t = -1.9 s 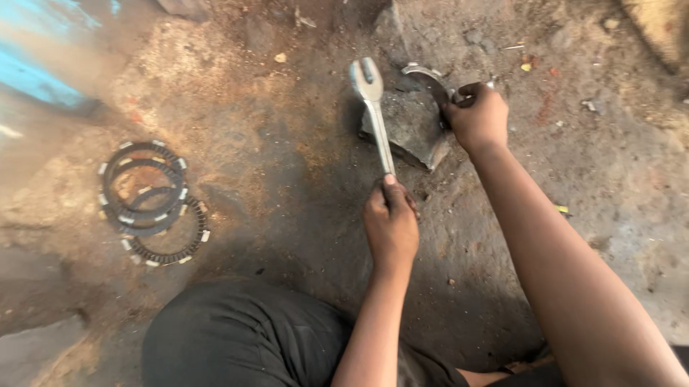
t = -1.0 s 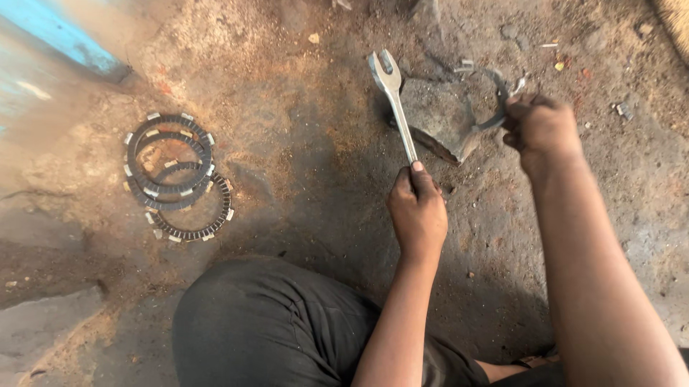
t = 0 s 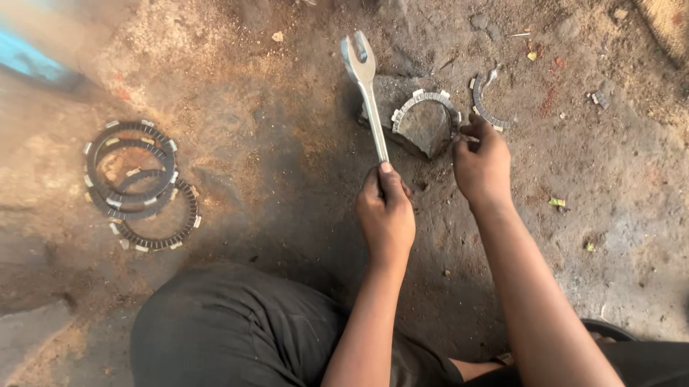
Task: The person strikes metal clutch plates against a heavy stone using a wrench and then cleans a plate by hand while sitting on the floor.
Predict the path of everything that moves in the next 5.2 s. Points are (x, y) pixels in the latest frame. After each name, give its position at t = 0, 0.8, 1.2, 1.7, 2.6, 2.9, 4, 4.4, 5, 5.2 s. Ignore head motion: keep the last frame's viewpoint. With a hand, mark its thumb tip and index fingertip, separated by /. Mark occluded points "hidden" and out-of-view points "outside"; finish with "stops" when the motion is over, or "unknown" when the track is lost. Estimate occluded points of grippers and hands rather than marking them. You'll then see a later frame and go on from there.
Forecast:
silver open-ended wrench: (377, 127) (380, 126) (393, 129) (400, 126) (410, 135) (410, 132) (411, 144) (405, 140) (419, 133) (408, 135)
half-ring clutch plate piece: (427, 96) (419, 102) (412, 96) (406, 100) (406, 92) (403, 97) (394, 89) (395, 90) (398, 82) (400, 85)
left hand: (388, 165)/(402, 186) (392, 163)/(404, 188) (397, 166)/(406, 183) (406, 170)/(411, 181) (416, 181)/(416, 193) (416, 180)/(416, 187) (417, 180)/(423, 194) (414, 181)/(423, 195) (422, 186)/(427, 181) (415, 185)/(423, 182)
right hand: (463, 142)/(473, 119) (455, 131)/(463, 120) (441, 129)/(461, 117) (436, 135)/(447, 123) (434, 130)/(449, 126) (432, 131)/(446, 126) (420, 157)/(425, 129) (424, 150)/(425, 127) (428, 142)/(431, 131) (424, 141)/(431, 125)

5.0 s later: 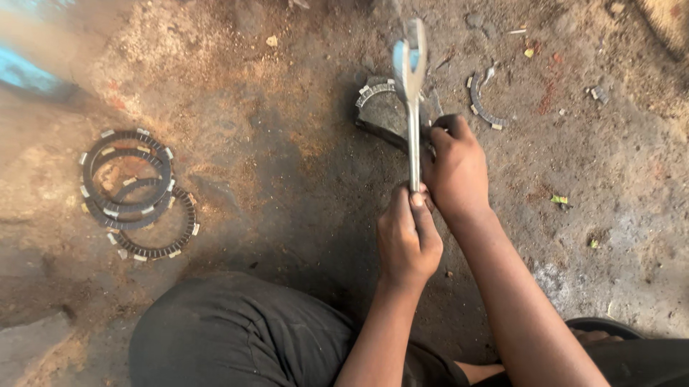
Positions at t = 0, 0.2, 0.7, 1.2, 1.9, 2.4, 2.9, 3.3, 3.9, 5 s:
silver open-ended wrench: (415, 140) (403, 142) (381, 145) (393, 134) (398, 139) (403, 135) (402, 147) (394, 141) (395, 131) (413, 145)
half-ring clutch plate piece: (392, 88) (393, 91) (398, 90) (401, 92) (402, 91) (394, 92) (408, 87) (407, 87) (406, 89) (403, 91)
left hand: (419, 195)/(424, 188) (412, 193)/(420, 189) (398, 188)/(410, 191) (403, 177)/(410, 183) (407, 183)/(422, 200) (406, 173)/(418, 191) (403, 180)/(419, 201) (395, 175)/(412, 196) (404, 181)/(420, 199) (405, 172)/(421, 194)

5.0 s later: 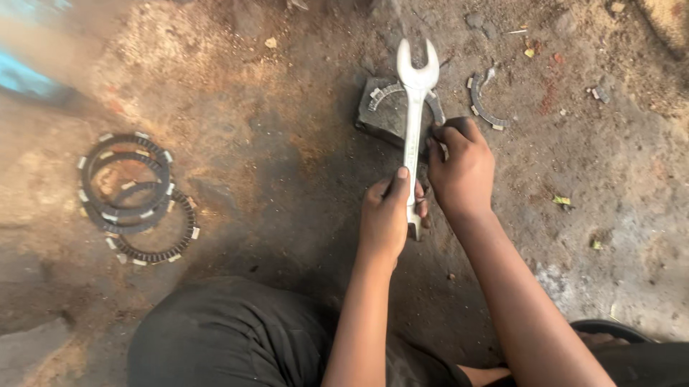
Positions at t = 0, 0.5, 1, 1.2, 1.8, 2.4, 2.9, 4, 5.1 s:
silver open-ended wrench: (412, 142) (391, 141) (409, 133) (404, 139) (414, 121) (408, 134) (403, 119) (397, 135) (404, 144)
half-ring clutch plate piece: (402, 87) (418, 84) (408, 86) (412, 87) (405, 81) (403, 84) (409, 90) (408, 88) (386, 122)
left hand: (404, 169)/(420, 192) (389, 167)/(407, 190) (401, 163)/(417, 196) (406, 167)/(416, 200) (408, 163)/(417, 193) (404, 172)/(413, 203) (406, 160)/(415, 185) (394, 162)/(400, 187) (391, 187)/(390, 150)
right hand: (434, 143)/(435, 135) (435, 141)/(437, 132) (432, 140)/(437, 132) (433, 139)/(438, 129) (434, 140)/(438, 132) (435, 141)/(435, 133) (432, 146)/(433, 137) (432, 139)/(435, 130) (405, 173)/(390, 155)

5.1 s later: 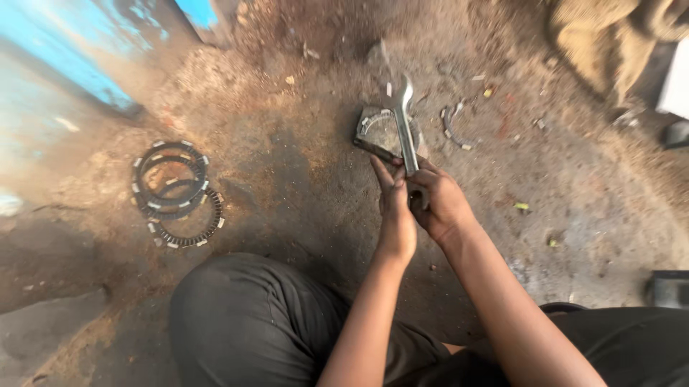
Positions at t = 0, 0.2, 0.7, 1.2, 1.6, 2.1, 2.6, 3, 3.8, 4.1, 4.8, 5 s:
silver open-ended wrench: (408, 148) (455, 116) (473, 160) (462, 141) (456, 138) (448, 142) (428, 154) (437, 146) (419, 143) (438, 121) (444, 124) (422, 130)
half-ring clutch plate piece: (390, 114) (390, 114) (411, 130) (425, 109) (408, 115) (406, 113) (405, 115) (403, 106) (400, 104) stops
left hand: (397, 178)/(397, 153) (387, 166)/(384, 132) (374, 146)/(385, 113) (401, 137)/(383, 106) (375, 123)/(372, 110) (381, 127)/(360, 103) (380, 138)/(383, 123) (379, 128)/(371, 141) (379, 132)/(372, 149) (379, 128)/(377, 143) stops
right hand: (408, 172)/(397, 159) (459, 152)/(447, 132) (471, 195)/(466, 191) (456, 187)/(456, 163) (449, 178)/(451, 153) (443, 183)/(445, 156) (434, 191)/(438, 164) (436, 187)/(444, 157) (427, 177)/(428, 154) (438, 162)/(445, 127) (440, 167)/(448, 136) (431, 169)/(425, 151)

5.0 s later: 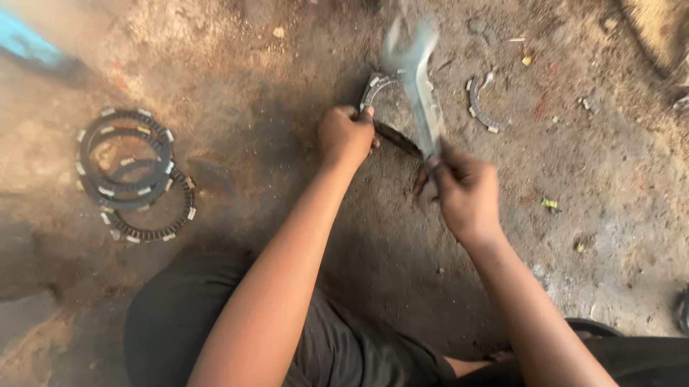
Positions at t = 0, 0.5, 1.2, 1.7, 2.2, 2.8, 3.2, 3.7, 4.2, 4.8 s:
silver open-ended wrench: (424, 113) (415, 131) (416, 135) (465, 104) (417, 128) (411, 135) (407, 122) (487, 95) (412, 134) (435, 124)
left hand: (374, 106)/(372, 128) (373, 111)/(371, 131) (374, 109)/(371, 132) (367, 111)/(366, 133) (373, 107)/(371, 125) (371, 115)/(369, 135) (380, 116)/(380, 137) (371, 120)/(374, 135) (380, 124)/(383, 133) (379, 124)/(376, 132)
right hand: (432, 161)/(427, 139) (428, 169)/(420, 157) (424, 164)/(416, 167) (457, 147)/(449, 134) (423, 159)/(416, 144) (413, 162)/(408, 144) (420, 154)/(413, 134) (465, 138)/(487, 102) (420, 162)/(411, 157) (433, 159)/(431, 162)

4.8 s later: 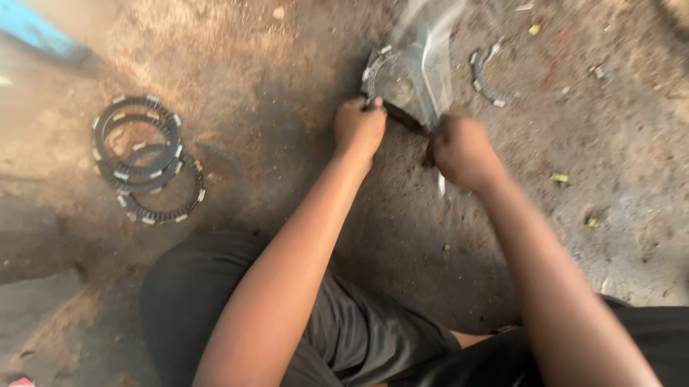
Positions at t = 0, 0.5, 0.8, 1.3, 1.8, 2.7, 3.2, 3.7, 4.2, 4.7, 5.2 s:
silver open-ended wrench: (434, 91) (463, 63) (439, 89) (533, 53) (430, 102) (515, 37) (631, 62) (642, 88) (461, 138) (484, 135) (454, 90)
half-ring clutch plate piece: (388, 55) (386, 47) (395, 48) (397, 53) (394, 50) (405, 53) (385, 53) (380, 63) (385, 55) (385, 58) (386, 62)
left hand: (379, 96)/(376, 105) (376, 95)/(379, 114) (390, 92)/(391, 107) (386, 98)/(385, 113) (390, 97)/(387, 114) (396, 100)/(392, 117) (394, 97)/(390, 128) (357, 87)/(347, 100) (391, 97)/(377, 125) (385, 108)/(382, 128) (387, 112)/(384, 122)
right hand: (432, 128)/(431, 131) (476, 86)/(467, 100) (445, 118)/(445, 133) (492, 102)/(485, 102) (452, 115)/(454, 114) (476, 70)/(473, 78) (593, 66)/(603, 41) (620, 98)/(629, 68) (459, 151)/(454, 139) (475, 158)/(469, 142) (457, 128)/(481, 88)

